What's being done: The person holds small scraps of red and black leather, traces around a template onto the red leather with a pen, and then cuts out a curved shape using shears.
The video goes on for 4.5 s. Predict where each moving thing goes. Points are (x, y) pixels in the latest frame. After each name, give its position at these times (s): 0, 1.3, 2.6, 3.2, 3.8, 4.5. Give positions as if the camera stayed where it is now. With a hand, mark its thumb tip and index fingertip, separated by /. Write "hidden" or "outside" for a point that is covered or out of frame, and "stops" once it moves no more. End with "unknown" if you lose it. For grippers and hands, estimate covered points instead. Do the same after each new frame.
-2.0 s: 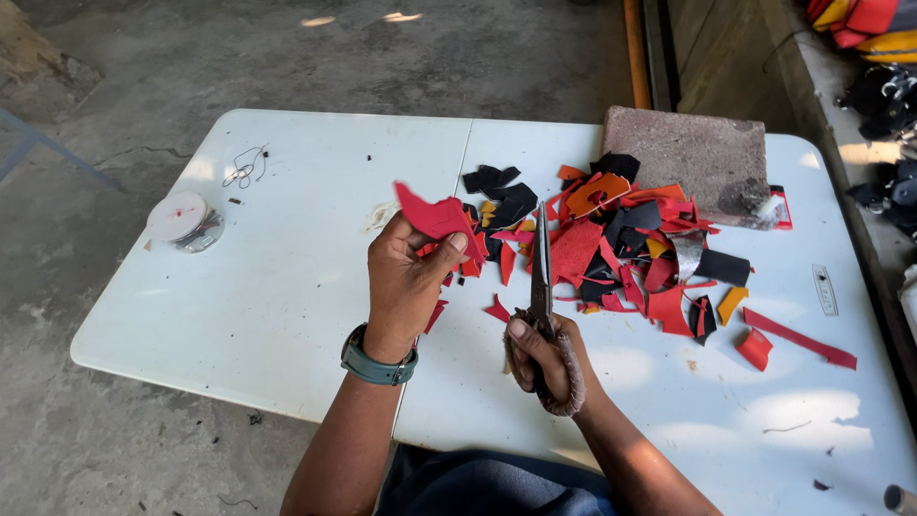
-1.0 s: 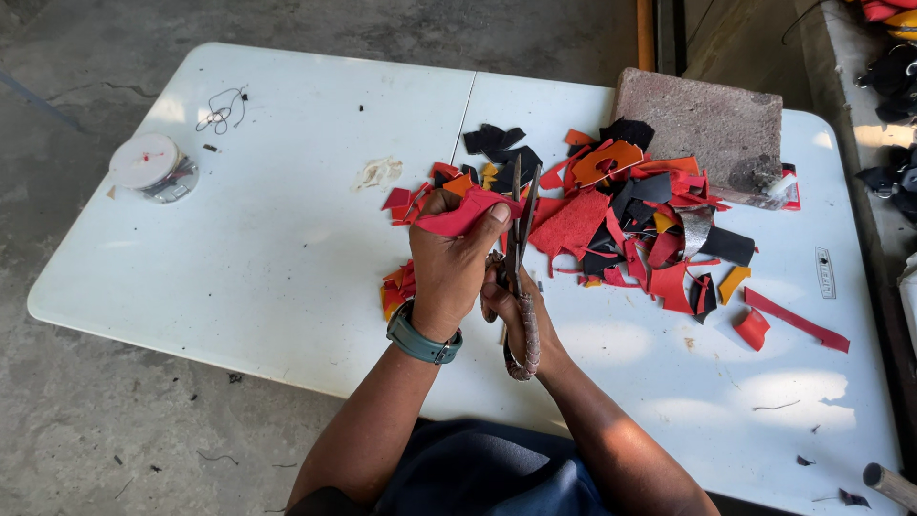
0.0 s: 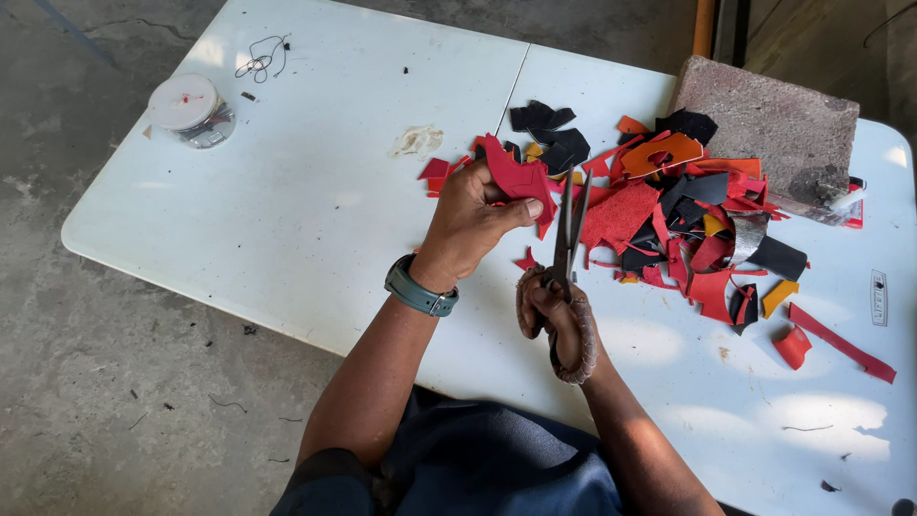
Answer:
crimson leather piece: (517, 178) (521, 175) (514, 183) (531, 205) stops
left hand: (539, 206)/(538, 180) (538, 195)/(531, 176) (525, 201)/(522, 184) (537, 207)/(531, 207) (544, 213)/(553, 208) (538, 216)/(547, 211)
right hand: (536, 288)/(534, 316) (520, 292)/(515, 278) (526, 293)/(534, 302) (528, 297)/(532, 306) (528, 286)/(531, 308) (523, 287)/(526, 289)

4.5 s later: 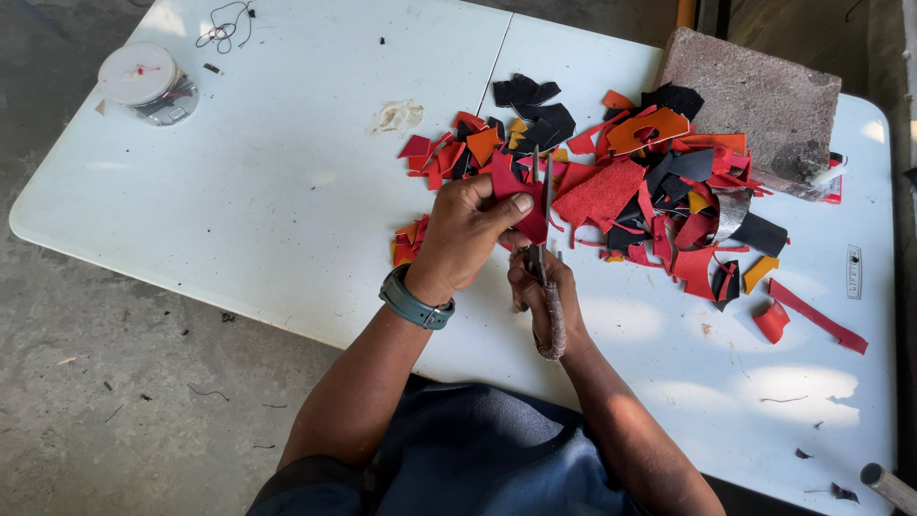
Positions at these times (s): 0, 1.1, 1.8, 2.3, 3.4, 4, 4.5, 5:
large shears with wrapped handle: (542, 255) (633, 223) (556, 250) (539, 238) (554, 251) (554, 264) (555, 270) (557, 257)
crimson leather piece: (520, 195) (557, 222) (524, 136) (550, 162) (547, 174) (551, 206) (553, 212) (562, 193)
left hand: (527, 199)/(536, 193) (538, 241)/(531, 211) (499, 145)/(493, 149) (530, 169)/(513, 171) (526, 176)/(517, 178) (533, 205)/(530, 194) (534, 212)/(522, 201) (539, 224)/(525, 219)
right hand: (513, 272)/(515, 274) (556, 231)/(563, 236) (531, 266)/(519, 269) (509, 256)/(507, 248) (532, 273)/(544, 281) (535, 296)/(530, 281) (540, 308)/(545, 300) (532, 280)/(538, 292)

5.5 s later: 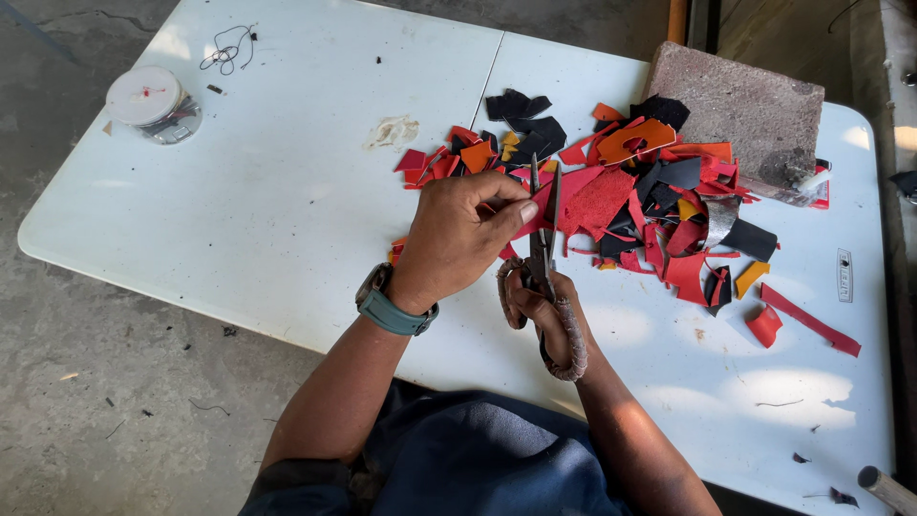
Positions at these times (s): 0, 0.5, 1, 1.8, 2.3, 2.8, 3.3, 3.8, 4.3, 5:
large shears with wrapped handle: (542, 264) (541, 266) (544, 269) (557, 259) (599, 224) (521, 262) stops
crimson leather piece: (545, 205) (537, 223) (531, 223) (518, 217) (511, 235) (487, 185) (494, 188) (494, 190) (496, 190) (507, 216)
left hand: (534, 204)/(528, 207) (535, 221)/(528, 223) (526, 214)/(520, 206) (513, 217)/(511, 207) (510, 234)/(513, 227) (476, 180)/(469, 156) (489, 183)/(472, 166) (491, 186)/(474, 169) (494, 184)/(482, 169) (503, 203)/(500, 208)
right hand: (518, 297)/(523, 307) (516, 301)/(519, 304) (521, 297)/(521, 314) (522, 277)/(523, 303) (527, 250)/(548, 253) (498, 289)/(495, 282) (492, 286)/(499, 280) (491, 280)/(499, 284) (499, 278)/(511, 300) (497, 279)/(499, 284)

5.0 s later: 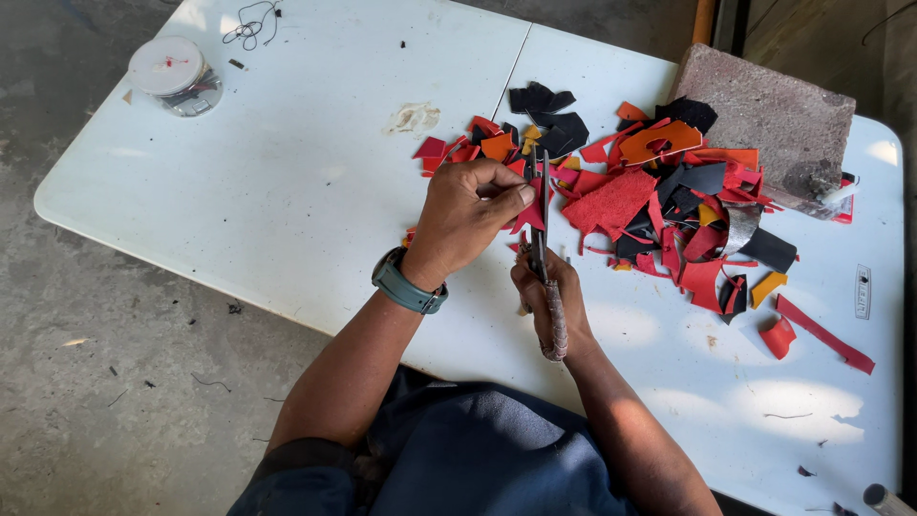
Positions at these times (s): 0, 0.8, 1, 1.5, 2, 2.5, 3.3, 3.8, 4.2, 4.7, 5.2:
large shears with wrapped handle: (539, 249) (592, 233) (581, 231) (563, 229) (550, 223) (558, 228) (563, 220) (537, 215) (506, 216) (517, 214) (516, 223)
crimson leather piece: (532, 205) (516, 251) (502, 259) (489, 253) (460, 237) (457, 223) hidden hidden hidden (409, 226) (393, 234)
small bunch of red and yellow leather cutouts: (408, 238) (408, 238) (408, 238) (408, 238) (408, 238) (475, 213) (421, 191) (413, 202) (408, 210) (402, 218) (381, 223)
left hand: (529, 192)/(525, 197) (517, 238)/(512, 228) (503, 238)/(502, 222) (483, 236)/(480, 223) (449, 226)/(450, 219) (470, 244)/(473, 226) (421, 217)/(411, 212) (416, 220)/(413, 210) (411, 218)/(409, 208) (422, 230)/(413, 200) (401, 218)/(396, 200)
right hand: (516, 269)/(517, 274) (527, 256)/(551, 255) (515, 263)/(539, 257) (501, 256)/(523, 250) (500, 253)/(509, 252) (503, 247)/(509, 249) (508, 243)/(513, 243) (494, 248)/(499, 253) (480, 264)/(488, 257) (494, 254)/(500, 254) (504, 266)/(510, 265)

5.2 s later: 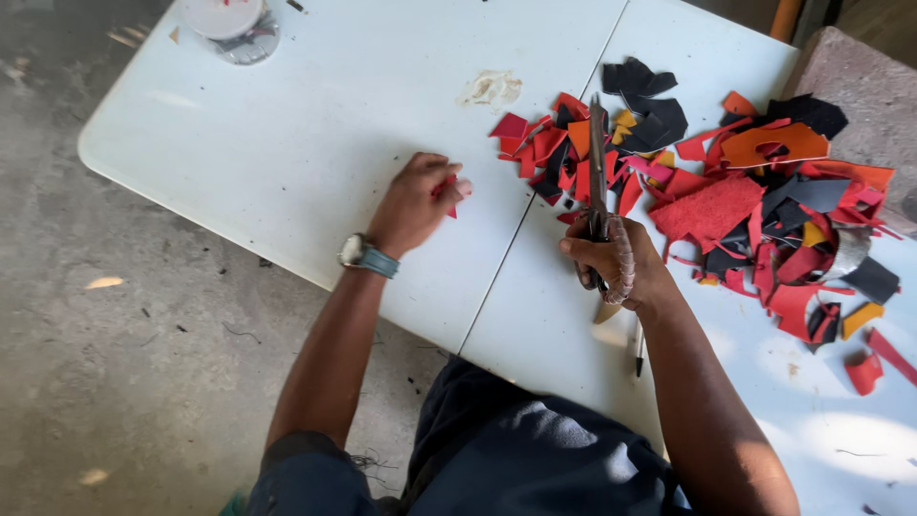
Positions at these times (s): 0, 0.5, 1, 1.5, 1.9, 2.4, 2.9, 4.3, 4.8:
large shears with wrapped handle: (599, 208) (650, 203) (688, 232) (707, 231) (708, 220) stops
small beige template: (606, 311) (606, 311) (567, 286) (530, 262) (517, 231) (499, 180) (494, 181) (530, 244) (532, 246)
clear ballpoint pen: (639, 341) (639, 341) (639, 341) (639, 341) (639, 341) (656, 185) (649, 109) (574, 195) (577, 194)
bright red notched leather scrap: (586, 179) (586, 179) (586, 179) (586, 179) (586, 179) (586, 179) (602, 148) (540, 239) (542, 240)
left hand: (459, 182)/(455, 161) (484, 232)/(477, 209) (598, 309)/(588, 299) (533, 263)/(514, 237) (518, 239)/(511, 225) (497, 179)/(493, 168) (492, 178)/(491, 169) (530, 245)/(523, 230) (529, 253)/(526, 211)
right hand: (567, 246)/(573, 244) (608, 244)/(619, 244) (676, 267)/(690, 244) (697, 270)/(739, 249) (635, 297)/(668, 265) (634, 219)/(635, 206) (608, 148)/(628, 144) (547, 224)/(548, 219) (554, 225)/(554, 222)

